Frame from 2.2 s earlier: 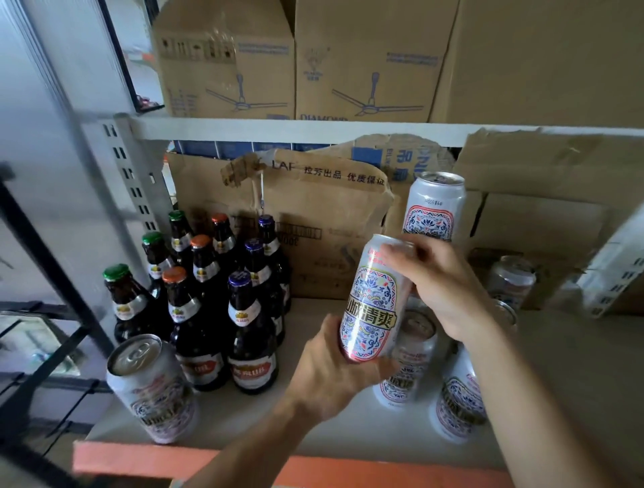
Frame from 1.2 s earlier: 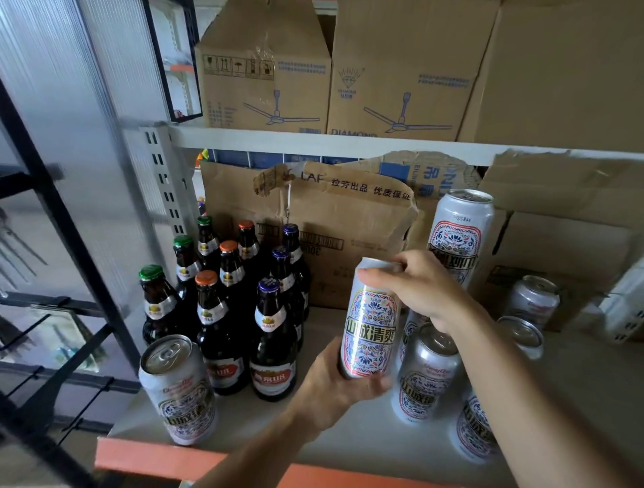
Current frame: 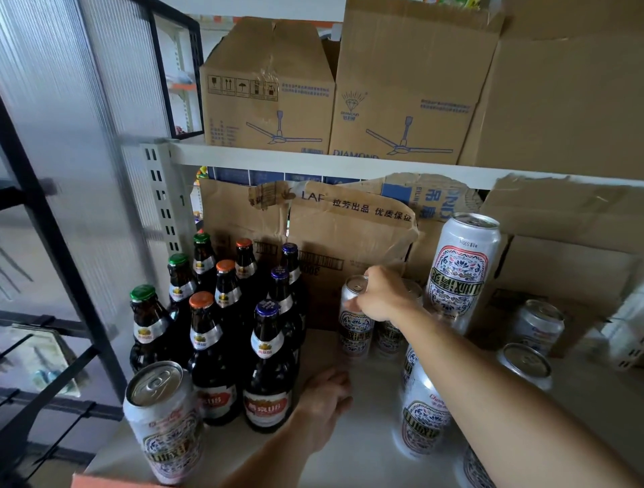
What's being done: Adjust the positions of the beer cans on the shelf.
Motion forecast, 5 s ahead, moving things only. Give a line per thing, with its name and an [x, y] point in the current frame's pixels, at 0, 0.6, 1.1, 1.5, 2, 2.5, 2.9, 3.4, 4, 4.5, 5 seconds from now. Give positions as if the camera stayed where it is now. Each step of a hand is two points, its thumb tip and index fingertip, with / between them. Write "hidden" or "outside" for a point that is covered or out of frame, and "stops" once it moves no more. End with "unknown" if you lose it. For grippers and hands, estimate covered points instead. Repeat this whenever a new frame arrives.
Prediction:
silver beer can: [355, 317] [355, 313] [378, 316] stops
silver beer can: [424, 415] [424, 415] [424, 415] [424, 415] [428, 411] [426, 410] [428, 407] [407, 389] [395, 394] [386, 393] [372, 393]
left hand: [347, 399]/[349, 368] [354, 404]/[348, 377] [356, 429]/[348, 390] [358, 436]/[349, 391] [368, 441]/[348, 390] [362, 442]/[347, 390] [372, 449]/[350, 392] [389, 470]/[396, 427] [416, 469]/[424, 452] [395, 472]/[409, 429] [374, 464]/[379, 424]
right hand: [341, 303]/[362, 294] [344, 304]/[370, 291] [363, 300]/[369, 294] [406, 338]/[412, 325] [412, 386]/[432, 350] [409, 387]/[435, 347] [408, 385]/[442, 345] [405, 338]/[429, 310] [387, 320]/[373, 337] [388, 327]/[367, 332] [359, 369]/[364, 352]

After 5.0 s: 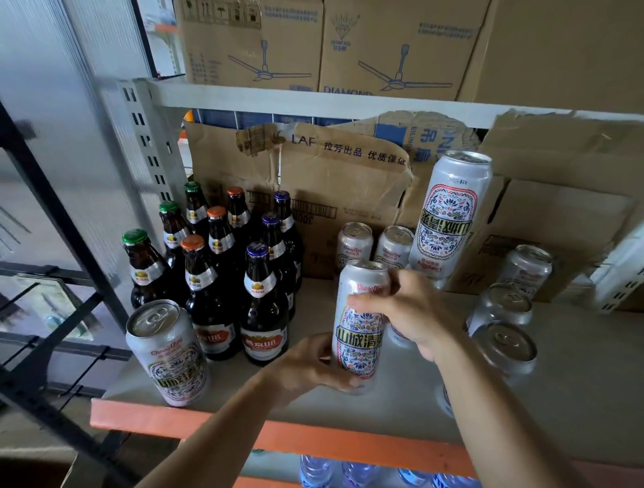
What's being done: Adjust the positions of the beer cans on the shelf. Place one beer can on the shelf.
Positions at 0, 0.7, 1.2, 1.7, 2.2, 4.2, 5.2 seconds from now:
silver beer can: [359, 326] [348, 296] [347, 285] [349, 280] [350, 268] stops
silver beer can: [168, 353] [168, 353] [168, 353] [168, 353] [168, 353] [250, 342] [367, 333]
left hand: [360, 387]/[367, 356] [353, 345]/[342, 318] [359, 327]/[346, 307] [360, 324]/[341, 303] [342, 344]/[326, 307] [263, 396]/[263, 354] [364, 404]/[389, 360]
right hand: [347, 305]/[353, 291] [335, 291]/[356, 275] [335, 277]/[350, 265] [349, 265]/[356, 246] [383, 264]/[383, 260] [219, 288]/[232, 269] [374, 258]/[360, 268]

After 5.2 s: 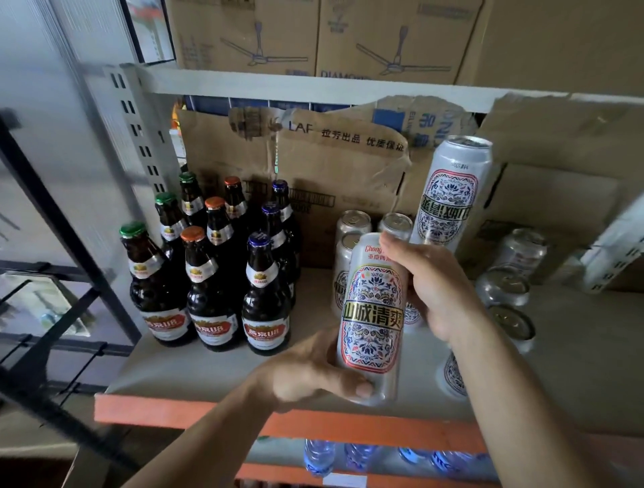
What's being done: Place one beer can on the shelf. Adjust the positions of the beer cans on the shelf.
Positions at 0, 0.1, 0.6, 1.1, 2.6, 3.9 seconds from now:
silver beer can: [373, 318] [373, 319] [367, 304] [356, 301] [365, 297] [365, 297]
silver beer can: [451, 197] [451, 197] [451, 197] [451, 197] [451, 197] [482, 198]
left hand: [374, 387]/[395, 344] [376, 389]/[394, 345] [301, 237]/[310, 222] [276, 243]/[285, 231] [312, 236]/[314, 234] [295, 233]/[297, 238]
right hand: [380, 244]/[364, 255] [376, 245]/[366, 261] [355, 276]/[364, 260] [340, 288]/[355, 263] [455, 214]/[480, 190] [476, 175]/[496, 165]

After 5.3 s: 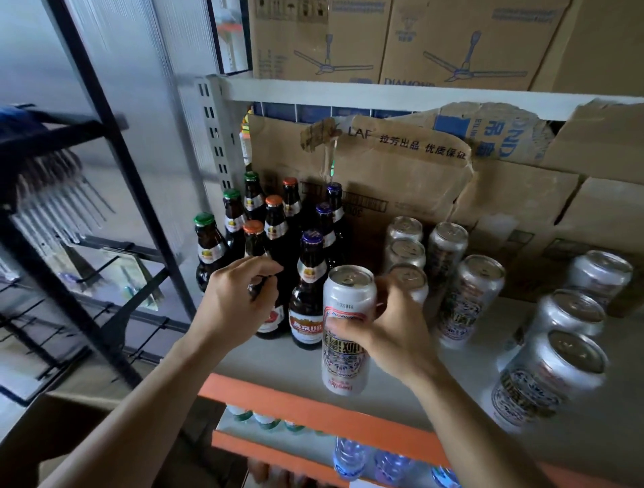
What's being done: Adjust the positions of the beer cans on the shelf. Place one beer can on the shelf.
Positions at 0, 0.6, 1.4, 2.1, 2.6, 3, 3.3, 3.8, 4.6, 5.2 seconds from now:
silver beer can: [347, 330] [337, 340] [344, 354] stops
silver beer can: [468, 301] [468, 301] [468, 301] [478, 302] [485, 295] [517, 239] [525, 203] [516, 202] [511, 231] [465, 279]
left hand: [266, 278]/[279, 267] [277, 276]/[289, 271] [379, 244]/[391, 245] [428, 273]/[413, 276] [441, 271]/[444, 270] [470, 284]/[451, 266] [507, 290]/[499, 258] [521, 291]/[520, 269] [462, 307]/[470, 235] [440, 284]/[426, 242]
right hand: [329, 326]/[355, 292] [317, 359]/[348, 313] [511, 263]/[515, 255] [469, 284]/[490, 274] [471, 275]/[474, 247] [517, 205]/[524, 171] [568, 131]/[543, 136] [557, 113]/[508, 129] [515, 161]/[511, 180] [455, 251]/[476, 251]

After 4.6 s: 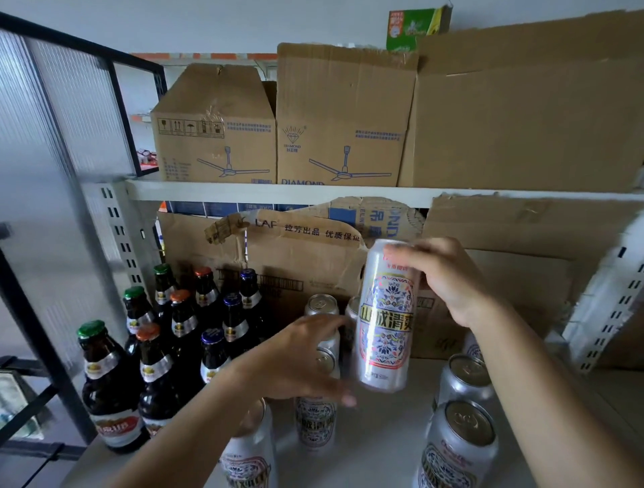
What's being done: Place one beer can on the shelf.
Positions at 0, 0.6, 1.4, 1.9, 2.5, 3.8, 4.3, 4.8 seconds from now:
silver beer can: [386, 315] [371, 355] [356, 361] [357, 359] [368, 358] stops
silver beer can: [456, 448] [456, 448] [456, 448] [456, 448] [456, 448] [451, 460] [445, 452] [420, 400]
left hand: [359, 396]/[364, 317] [348, 367]/[337, 322] [350, 366]/[338, 317] [351, 365]/[339, 317] [364, 365]/[347, 315] [341, 410]/[334, 369] [345, 409]/[338, 370] [395, 453]/[388, 399]
right hand: [379, 253]/[384, 266] [362, 328]/[380, 326] [371, 347]/[367, 340] [357, 350]/[361, 331] [374, 331]/[390, 305] [431, 462]/[433, 394] [441, 429]/[439, 383] [422, 314]/[420, 309]

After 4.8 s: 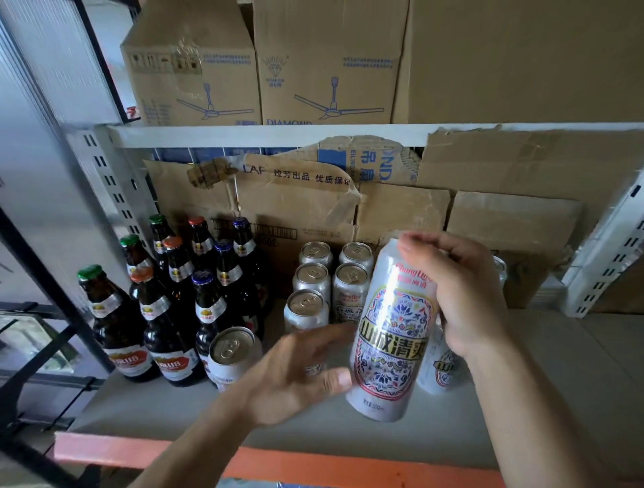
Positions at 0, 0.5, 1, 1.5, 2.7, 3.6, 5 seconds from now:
silver beer can: [394, 330] [365, 303] [373, 299] [371, 334] [347, 336] [353, 330] [353, 330]
silver beer can: [441, 364] [441, 364] [441, 364] [441, 364] [441, 364] [434, 338] [465, 311]
left hand: [365, 374]/[368, 332] [363, 381]/[378, 358] [381, 386]/[368, 354] [317, 293]/[321, 274] [321, 285]/[323, 279] [328, 279]/[330, 279] [474, 377]/[471, 367]
right hand: [398, 248]/[398, 244] [371, 196]/[348, 225] [369, 233]/[362, 255] [353, 302]/[363, 297] [336, 328]/[346, 304] [442, 292]/[450, 282] [463, 238]/[450, 267]

